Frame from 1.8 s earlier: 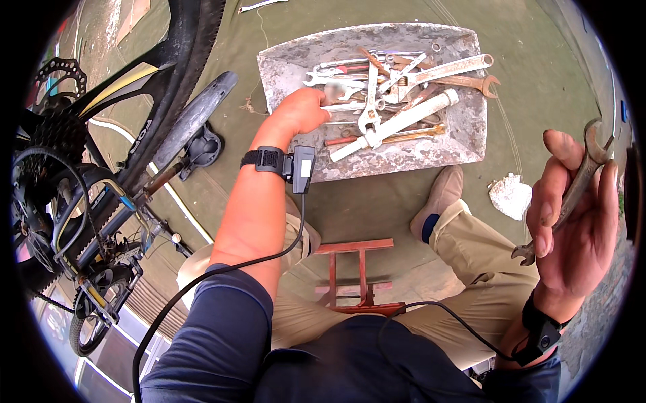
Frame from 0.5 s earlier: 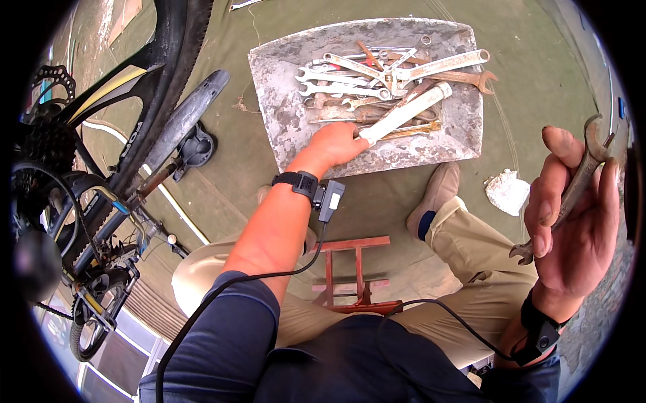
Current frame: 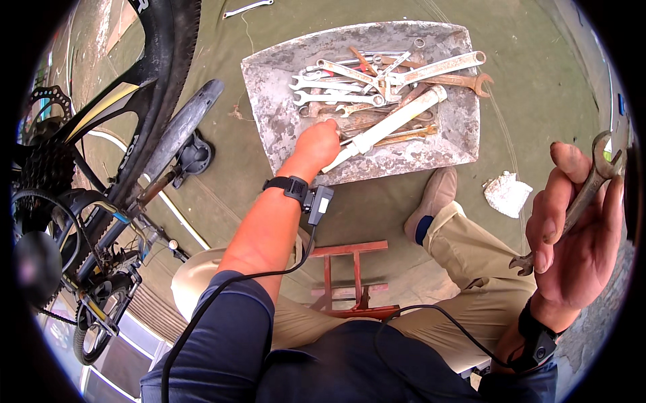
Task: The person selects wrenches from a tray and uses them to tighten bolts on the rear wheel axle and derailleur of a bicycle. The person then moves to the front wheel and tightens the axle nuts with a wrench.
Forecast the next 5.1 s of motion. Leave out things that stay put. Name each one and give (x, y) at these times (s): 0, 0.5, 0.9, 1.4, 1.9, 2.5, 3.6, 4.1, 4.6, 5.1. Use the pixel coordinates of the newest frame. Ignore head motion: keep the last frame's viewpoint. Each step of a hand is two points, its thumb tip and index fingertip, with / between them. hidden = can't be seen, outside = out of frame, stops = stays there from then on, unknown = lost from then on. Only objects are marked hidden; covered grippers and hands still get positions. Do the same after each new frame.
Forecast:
dark gray open-end wrench: (576, 208) (576, 190) (576, 175) (575, 181) (567, 195) (405, 279) (283, 353) (264, 369) (270, 366) (270, 368)
rusty open-end wrench: hidden hidden hidden hidden (339, 118) (278, 297) (207, 331) (189, 334) stops
left hand: (337, 136)/(331, 134) (325, 125)/(322, 131) (331, 122)/(327, 132) (327, 131)/(327, 128) (333, 128)/(334, 124) (196, 277)/(211, 262) (139, 317)/(139, 284) (138, 329)/(131, 281) (139, 327)/(135, 289) (147, 345)/(160, 314)

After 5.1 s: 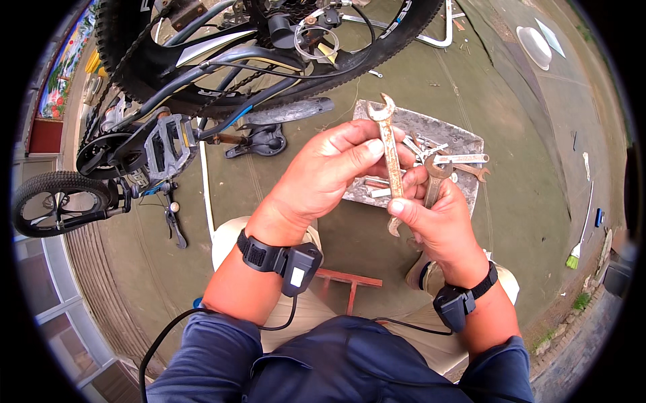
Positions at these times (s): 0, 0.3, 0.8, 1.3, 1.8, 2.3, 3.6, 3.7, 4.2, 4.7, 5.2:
dark gray open-end wrench: (431, 194) (429, 188) (438, 187) (441, 191) (443, 189) (432, 189) (414, 197) (415, 198) (417, 195) (423, 189) (435, 182)
rusty open-end wrench: (391, 163) (361, 138) (279, 101) (280, 94) (277, 86) (361, 178) (302, 137) (304, 137) (311, 141) (352, 168) (379, 196)
left hand: (381, 141)/(401, 136) (356, 122)/(367, 127) (280, 108)/(277, 106) (280, 98)/(273, 93) (281, 90)/(271, 83) (346, 182)/(348, 168) (303, 127)/(316, 122) (302, 131)/(317, 121) (310, 137)/(325, 123) (350, 163)/(367, 150) (380, 193)/(393, 184)
right hand: (393, 204)/(402, 186) (398, 187)/(395, 174) (412, 179)/(404, 169) (415, 183)/(406, 170) (416, 184)/(409, 169) (403, 182)/(402, 164) (388, 195)/(383, 180) (388, 193)/(383, 179) (390, 194)/(385, 180) (396, 185)/(389, 174) (408, 172)/(403, 165)

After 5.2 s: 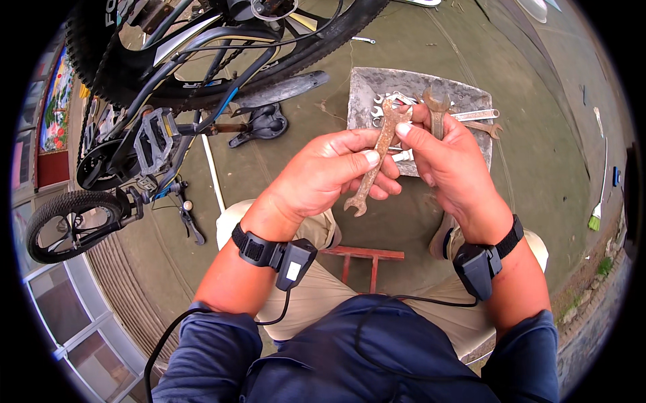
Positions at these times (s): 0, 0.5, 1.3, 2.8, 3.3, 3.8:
dark gray open-end wrench: (437, 133) (438, 132) (433, 148) (445, 129) stops
rusty open-end wrench: (378, 156) (379, 156) (374, 156) (247, 59) (252, 61) (247, 59)
left hand: (376, 151)/(393, 142) (379, 154)/(393, 141) (386, 152)/(380, 146) (250, 67)/(243, 57) (255, 66)/(251, 62) (247, 65)/(240, 60)
right hand: (405, 125)/(400, 119) (406, 123)/(399, 121) (412, 118)/(399, 124) (420, 120)/(405, 112) stops

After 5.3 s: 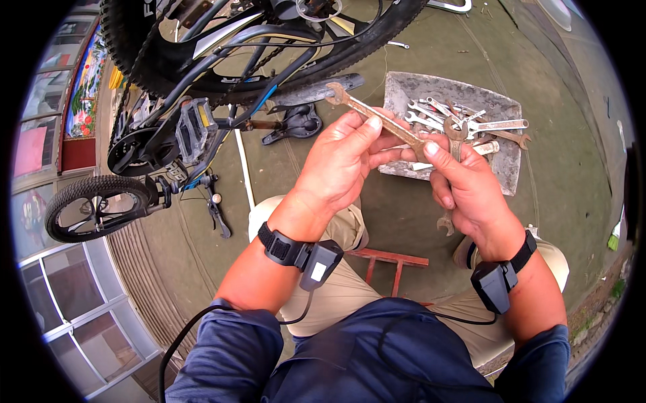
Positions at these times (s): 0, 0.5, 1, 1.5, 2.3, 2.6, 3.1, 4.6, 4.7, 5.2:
dark gray open-end wrench: (452, 166) (450, 163) (454, 160) (454, 159) (453, 159) (444, 170) (448, 160) (462, 128) (447, 134) (412, 115)
rusty open-end wrench: (382, 121) (315, 98) (295, 81) (300, 66) (297, 62) (374, 119) (419, 160) (398, 151) (407, 154) (423, 166)
left hand: (371, 114)/(388, 110) (314, 101)/(324, 100) (305, 80)/(295, 79) (308, 70)/(298, 67) (305, 65)/(292, 62) (386, 115)/(382, 116) (424, 163)/(427, 159) (401, 138)/(403, 138) (411, 147)/(411, 145) (390, 120)/(405, 126)
right hand: (429, 145)/(417, 143) (424, 153)/(416, 148) (429, 150)/(420, 143) (430, 150)/(421, 143) (432, 144)/(419, 141) (454, 124)/(416, 127) (479, 126)/(427, 111) (476, 130)/(445, 112) (466, 129)/(436, 124) (431, 159)/(423, 157)

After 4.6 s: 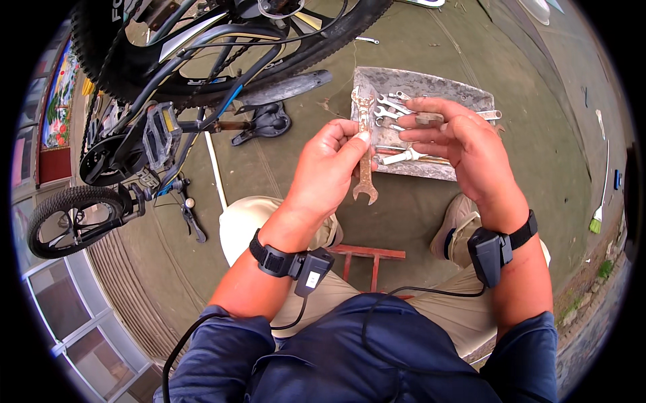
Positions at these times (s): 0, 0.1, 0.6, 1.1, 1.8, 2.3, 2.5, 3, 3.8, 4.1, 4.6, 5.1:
dark gray open-end wrench: (429, 120) (414, 127) (376, 110) (261, 76) (263, 57) (291, 74) (374, 123) (400, 148) (403, 183) (399, 188) (389, 195) (389, 199)
rusty open-end wrench: (364, 147) (373, 149) (390, 161) (380, 193) (381, 186) (381, 177) (388, 177) (398, 155) (358, 120) (359, 119) (353, 131) (358, 130)
left hand: (367, 133)/(368, 134) (377, 142)/(377, 140) (354, 116)/(370, 121) (258, 79)/(272, 86) (263, 60)/(257, 66) (295, 77)/(296, 85) (369, 133)/(373, 140) (404, 175)/(394, 169) (335, 113)/(338, 86) (339, 114)/(345, 85) (349, 116)/(348, 104) (361, 121)/(351, 106)
right hand: (444, 121)/(411, 105) (434, 121)/(402, 118) (397, 153)/(389, 151) (382, 186)/(373, 188) (385, 174)/(381, 186) (389, 162)/(378, 171) (394, 150)/(377, 146) (409, 128)/(392, 135) (394, 150)/(389, 160) (393, 150)/(384, 159) (378, 169)/(370, 174) (376, 175)/(372, 174)

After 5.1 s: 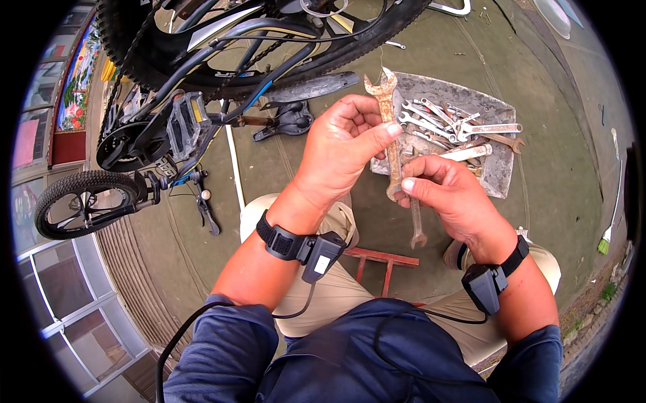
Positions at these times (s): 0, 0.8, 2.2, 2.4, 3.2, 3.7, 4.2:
dark gray open-end wrench: (416, 207) (460, 163) (389, 114) (376, 122) (294, 57) (297, 55) (300, 54)
rusty open-end wrench: (391, 136) (406, 159) hidden hidden hidden hidden hidden
left hand: (395, 128)/(385, 111) (406, 146)/(403, 137) (383, 118)/(390, 101) (386, 120)/(395, 126) (297, 67)/(293, 68) (302, 67)/(295, 69) (305, 61)/(299, 70)
right hand: (405, 182)/(400, 181) (469, 122)/(454, 118) (426, 161)/(422, 164) (411, 174)/(409, 171) (426, 161)/(416, 152) (429, 157)/(419, 150) (430, 156)/(419, 150)

